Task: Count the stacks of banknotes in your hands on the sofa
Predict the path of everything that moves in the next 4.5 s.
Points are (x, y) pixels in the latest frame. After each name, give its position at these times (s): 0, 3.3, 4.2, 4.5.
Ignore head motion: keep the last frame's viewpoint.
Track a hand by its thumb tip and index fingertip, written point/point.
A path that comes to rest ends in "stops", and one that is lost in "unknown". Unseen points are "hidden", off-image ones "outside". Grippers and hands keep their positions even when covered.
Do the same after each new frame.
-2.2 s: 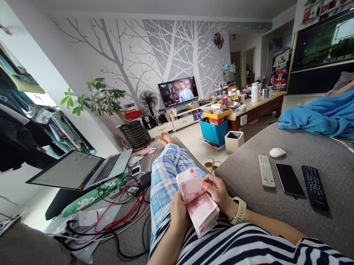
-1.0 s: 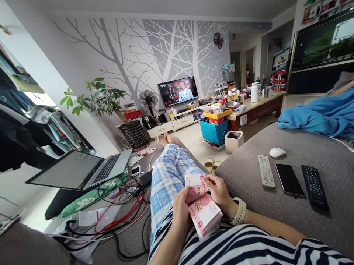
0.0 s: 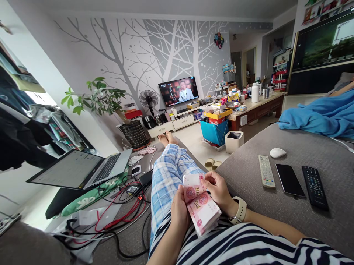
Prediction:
stack of purple 5-yuan banknotes: hidden (195, 189) (200, 196) (200, 197)
left hand: (184, 185)/(192, 182) (197, 195)/(198, 193) (201, 198)/(206, 192) (200, 197)/(201, 193)
right hand: (201, 180)/(204, 183) (196, 188)/(190, 183) (199, 194)/(190, 189) (200, 193)/(186, 190)

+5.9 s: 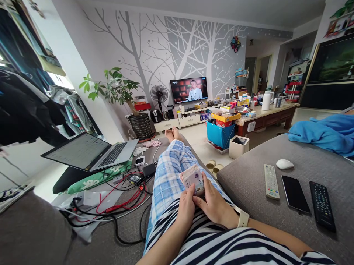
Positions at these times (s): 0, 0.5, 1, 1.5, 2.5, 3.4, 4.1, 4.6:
right hand: (193, 199)/(200, 172) (202, 186)/(202, 174) (202, 182)/(207, 177) (203, 187)/(206, 191) (206, 186)/(204, 192) (207, 183)/(209, 192) (204, 179)/(209, 186) (204, 185)/(204, 188)

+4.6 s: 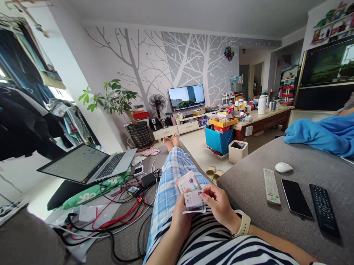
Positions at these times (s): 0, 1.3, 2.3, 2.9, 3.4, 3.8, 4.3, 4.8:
stack of purple 5-yuan banknotes: (191, 194) (193, 202) (194, 206) (194, 207) (194, 208) (194, 208) (194, 206) (194, 205)
left hand: (190, 188)/(194, 192) (194, 194)/(195, 189) (190, 191)/(195, 190) (188, 191)/(195, 193) (189, 192)/(195, 193) (190, 192)/(196, 192) (194, 196)/(195, 191) (190, 190)/(196, 188)
right hand: (201, 194)/(201, 197) (201, 188)/(206, 195) (201, 195)/(204, 202) (201, 196)/(201, 201) (203, 196)/(203, 203) (203, 197)/(204, 205) (202, 192)/(205, 197) (203, 192)/(206, 200)

